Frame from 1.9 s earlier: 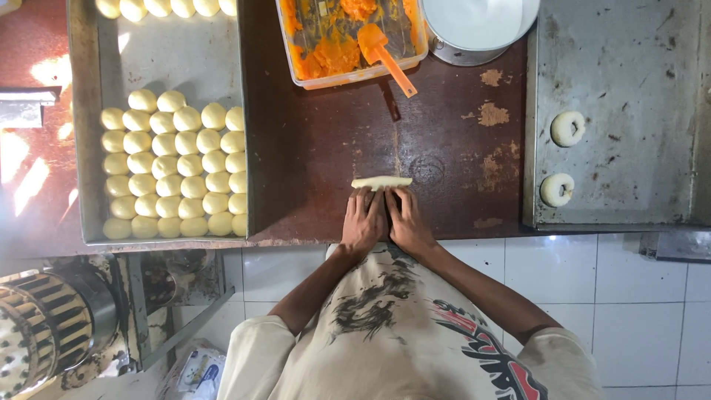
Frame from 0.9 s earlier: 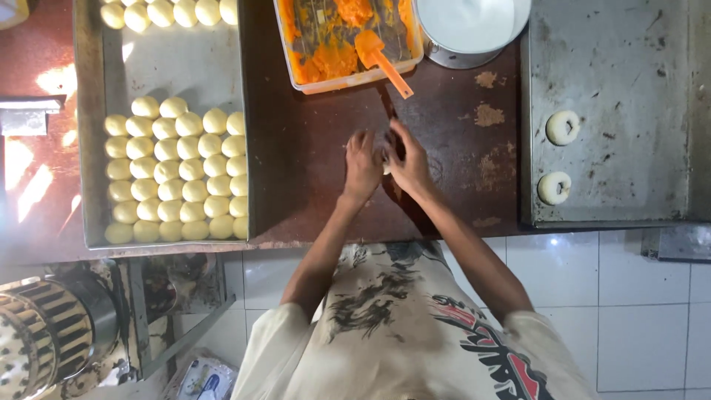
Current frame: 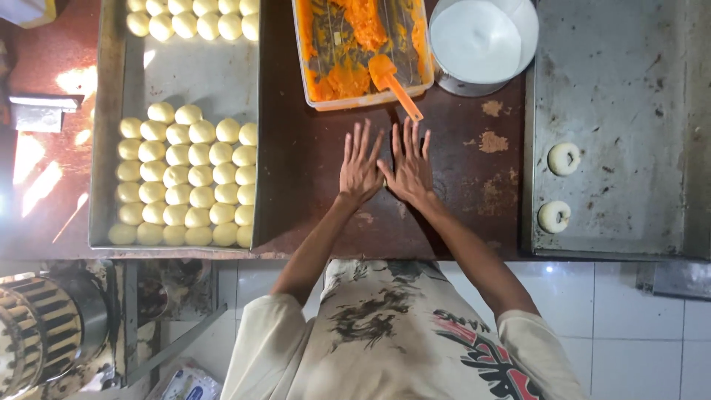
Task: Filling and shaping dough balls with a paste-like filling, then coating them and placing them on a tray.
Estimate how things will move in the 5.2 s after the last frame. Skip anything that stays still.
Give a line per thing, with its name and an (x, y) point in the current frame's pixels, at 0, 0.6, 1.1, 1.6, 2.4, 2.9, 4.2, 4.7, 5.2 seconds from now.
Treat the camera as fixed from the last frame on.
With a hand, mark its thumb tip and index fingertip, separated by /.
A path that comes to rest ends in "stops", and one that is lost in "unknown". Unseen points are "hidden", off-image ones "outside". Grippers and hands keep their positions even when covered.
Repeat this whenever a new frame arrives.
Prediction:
pale dough piece: (391, 196) (391, 203) (387, 206) (384, 193) (388, 201) (388, 220) (393, 209) stops
left hand: (383, 159)/(380, 130) (388, 202)/(370, 173) (381, 215)/(371, 185) (368, 173)/(355, 147) (366, 186)/(352, 161) (348, 230)/(342, 211) (380, 194)/(384, 190) (395, 198)/(394, 171) (391, 187)/(393, 184)
right hand: (379, 158)/(398, 125) (389, 204)/(416, 176) (392, 209)/(414, 175) (398, 188)/(422, 158) (403, 203)/(427, 173) (427, 230)/(434, 207) (412, 193)/(416, 179) (397, 201)/(396, 192) (397, 200)/(395, 192)

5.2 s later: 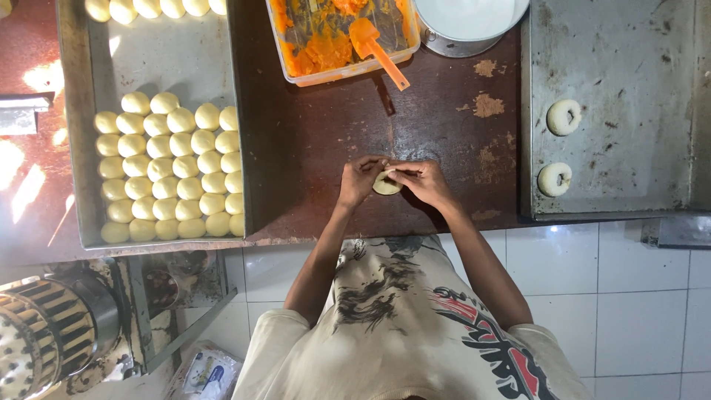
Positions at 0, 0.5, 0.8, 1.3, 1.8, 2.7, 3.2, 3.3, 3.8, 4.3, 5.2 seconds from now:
pale dough piece: (387, 182) (391, 180) (392, 180) (390, 178) (389, 179) (393, 201) (396, 199) (398, 196) (396, 176) (402, 151) outside
left hand: (384, 162)/(387, 159) (389, 167)/(384, 153) (387, 168)/(388, 159) (389, 168)/(391, 155) (387, 162)/(391, 150) (394, 194)/(391, 179) (396, 204)/(397, 189) (397, 203)/(399, 176) (396, 181)/(394, 160) (372, 169)/(363, 155) (367, 180)/(362, 168)
right hand: (392, 176)/(389, 167) (396, 163)/(397, 157) (397, 182)/(392, 169) (391, 177)/(390, 166) (390, 172)/(391, 165) (407, 218)/(397, 211) (399, 211)/(407, 195) (404, 204)/(408, 189) (413, 180)/(401, 171) (420, 151)/(409, 148) (419, 11)/outside

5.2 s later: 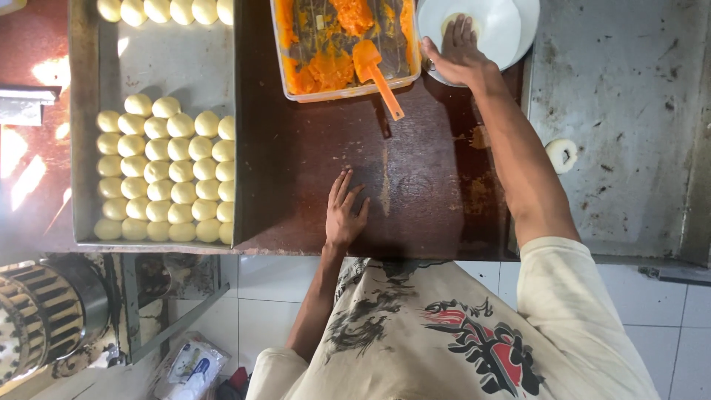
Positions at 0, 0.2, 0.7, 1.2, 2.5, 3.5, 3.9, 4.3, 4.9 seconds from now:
pale dough piece: (457, 28) (461, 27) (485, 24) (572, 87) (561, 98) (591, 90) stops
pale dough piece: (227, 127) (227, 127) (227, 127) (227, 127) (227, 127) (245, 125) (246, 128) (246, 130) (248, 134)
left hand: (366, 199)/(362, 187) (366, 199)/(363, 187) (367, 197)/(365, 185) (366, 196)/(365, 186) (364, 199)/(363, 191) (374, 220)/(376, 204) (374, 220)/(374, 199) (384, 219)/(384, 195) (357, 187)/(359, 171)
right hand: (427, 41)/(453, 18) (427, 42)/(453, 21) (495, 18)/(485, 14) (609, 58)/(569, 70) (580, 82)/(599, 72) (244, 120)/(239, 101) (260, 132)/(258, 117) (257, 142)/(254, 122) (246, 133)/(252, 126)

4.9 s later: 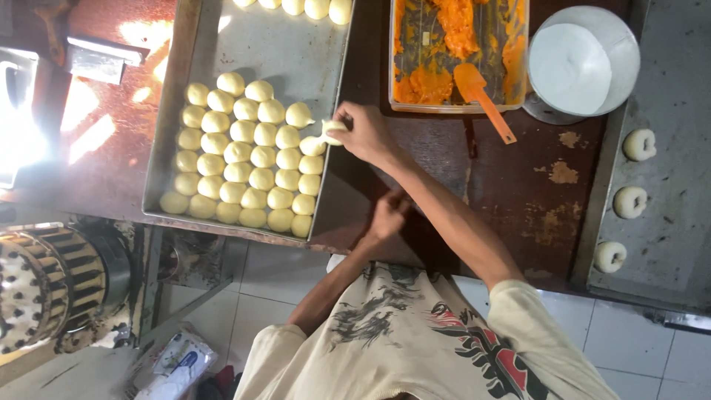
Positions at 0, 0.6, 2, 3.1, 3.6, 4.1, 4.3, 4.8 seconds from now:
pale dough piece: (332, 132) (424, 194) (462, 175) (441, 189) (451, 189) (448, 190) stops
orange plastic spatula: (481, 97) (481, 97) (481, 97) (481, 97) (497, 96) (494, 82) (478, 86) (470, 92)
left hand: (407, 201)/(410, 186) (396, 176)/(411, 173) (418, 176)/(407, 163) (451, 220)/(448, 190) (457, 218)/(453, 182) (450, 221)/(446, 189) (437, 211)/(428, 181) (408, 201)/(397, 182)
right hand: (328, 131)/(334, 125) (423, 199)/(428, 186) (464, 196)/(457, 172) (461, 216)/(444, 199) (521, 130)/(499, 137) (511, 113)/(510, 98) (506, 112)/(498, 102) (498, 107)/(491, 99)

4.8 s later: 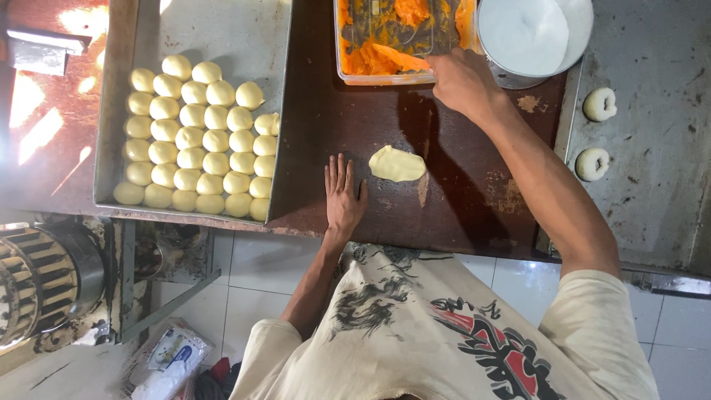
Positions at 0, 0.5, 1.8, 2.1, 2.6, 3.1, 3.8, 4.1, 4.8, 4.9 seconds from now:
orange plastic spatula: (404, 60) (406, 57) (423, 167) (435, 171) (457, 127) (429, 59) (430, 66) stops
left hand: (362, 181)/(349, 161) (362, 181)/(347, 161) (360, 182)/(366, 156) (360, 182)/(366, 155) (360, 180)/(366, 155) (359, 180)/(364, 156) (378, 158)/(384, 150) (382, 156)/(386, 150) (372, 160)/(379, 150) (365, 169)/(379, 158)
right hand: (437, 74)/(431, 67) (441, 61)/(433, 70) (469, 191)/(449, 175) (480, 194)/(462, 180) (503, 162)/(493, 146) (456, 66)/(436, 71) (408, 169)/(407, 156) (402, 163)/(407, 158) (413, 151)/(414, 150) (413, 159)/(413, 156)

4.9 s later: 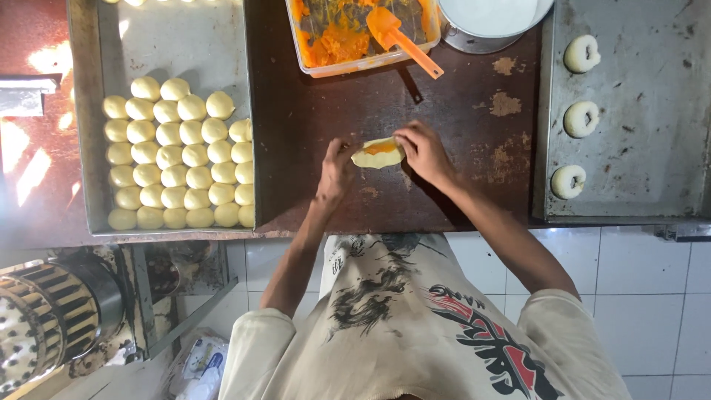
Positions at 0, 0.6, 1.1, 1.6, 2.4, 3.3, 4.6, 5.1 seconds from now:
left hand: (348, 159)/(360, 145) (355, 174)/(364, 158) (374, 186)/(375, 165) (366, 178)/(368, 157) (367, 172)/(371, 154) (373, 180)/(373, 160) (374, 191)/(376, 173) (368, 174)/(368, 158)
right hand: (396, 140)/(396, 137) (400, 170)/(391, 157) (386, 189)/(383, 164) (390, 179)/(386, 154) (388, 180)/(384, 159) (389, 187)/(386, 165) (389, 196)/(384, 169) (395, 173)/(391, 156)

